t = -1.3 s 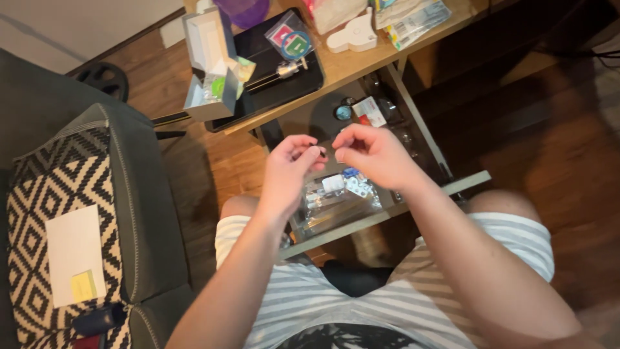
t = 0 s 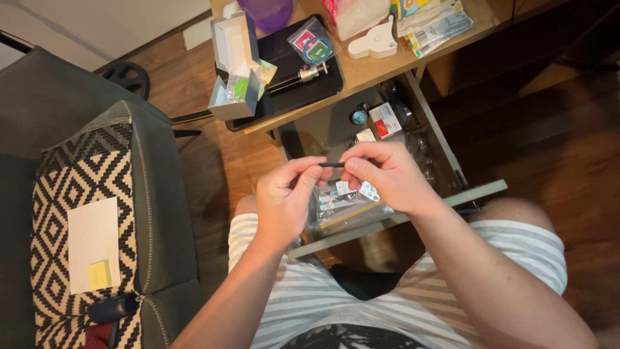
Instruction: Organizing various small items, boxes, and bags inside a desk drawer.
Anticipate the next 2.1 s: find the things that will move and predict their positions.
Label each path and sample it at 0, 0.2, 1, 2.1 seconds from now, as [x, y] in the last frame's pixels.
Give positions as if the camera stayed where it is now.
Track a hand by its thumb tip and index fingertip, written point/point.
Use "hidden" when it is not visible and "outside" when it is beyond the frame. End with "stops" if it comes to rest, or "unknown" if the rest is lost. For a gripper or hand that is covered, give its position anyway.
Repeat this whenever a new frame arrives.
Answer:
left hand: [318, 169]/[323, 160] [320, 170]/[324, 162] [321, 176]/[320, 174] [313, 170]/[322, 180]

